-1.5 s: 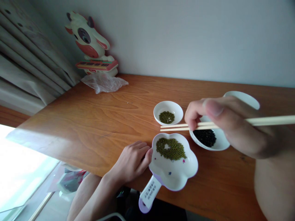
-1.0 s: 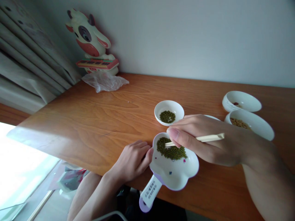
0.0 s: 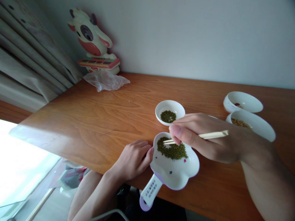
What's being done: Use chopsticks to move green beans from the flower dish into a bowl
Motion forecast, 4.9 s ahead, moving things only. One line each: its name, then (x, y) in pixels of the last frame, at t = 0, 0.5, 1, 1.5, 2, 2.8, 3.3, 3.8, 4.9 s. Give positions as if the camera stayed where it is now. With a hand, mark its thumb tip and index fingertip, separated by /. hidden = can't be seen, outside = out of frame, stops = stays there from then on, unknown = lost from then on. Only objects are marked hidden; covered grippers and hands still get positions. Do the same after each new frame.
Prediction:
pair of wooden chopsticks: (197, 138) (194, 139) (193, 139) (193, 139) (193, 139) (193, 139) (200, 136) (228, 111) (221, 177)
right hand: (172, 134)/(187, 145) (169, 135)/(186, 146) (169, 136)/(185, 147) (168, 135)/(185, 147) (167, 134)/(183, 146) (168, 135)/(183, 148) (174, 128)/(184, 146) (222, 88)/(208, 113) (262, 175)/(214, 177)

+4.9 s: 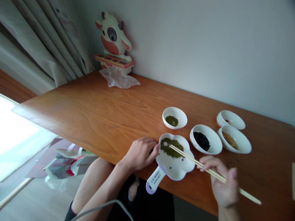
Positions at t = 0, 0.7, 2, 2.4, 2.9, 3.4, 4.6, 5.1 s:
pair of wooden chopsticks: (212, 173) (215, 162) (212, 163) (229, 147) (227, 160) (215, 163) (223, 160) (226, 153)
right hand: (240, 171)/(206, 172) (236, 164)/(206, 163) (228, 155)/(206, 166) (259, 147)/(219, 144) (258, 158)/(217, 159) (236, 162)/(204, 166) (260, 161)/(213, 158) (275, 163)/(220, 153)

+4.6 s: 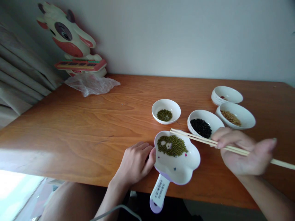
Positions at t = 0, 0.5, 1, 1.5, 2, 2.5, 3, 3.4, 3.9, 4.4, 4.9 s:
pair of wooden chopsticks: (231, 149) (232, 138) (228, 151) (221, 151) (219, 152) (219, 152) (232, 135) (235, 137) (211, 137) (195, 105) (198, 108)
small white bowl of green beans: (166, 111) (166, 111) (166, 111) (166, 111) (166, 111) (166, 111) (166, 111) (166, 111) (166, 111) (167, 113) (166, 118)
right hand: (279, 140)/(219, 149) outside/(226, 140) (261, 142)/(218, 157) (241, 143)/(212, 156) (236, 143)/(210, 155) (237, 141)/(210, 156) (280, 128)/(226, 134) (283, 129)/(227, 137) (224, 130)/(202, 135) (187, 88)/(186, 112) (188, 89)/(190, 114)

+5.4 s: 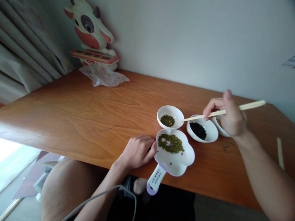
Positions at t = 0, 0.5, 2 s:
pair of wooden chopsticks: (220, 112) (223, 142) (206, 152)
right hand: (226, 94)/(206, 117) (252, 131)/(217, 144) (224, 148)/(198, 155)

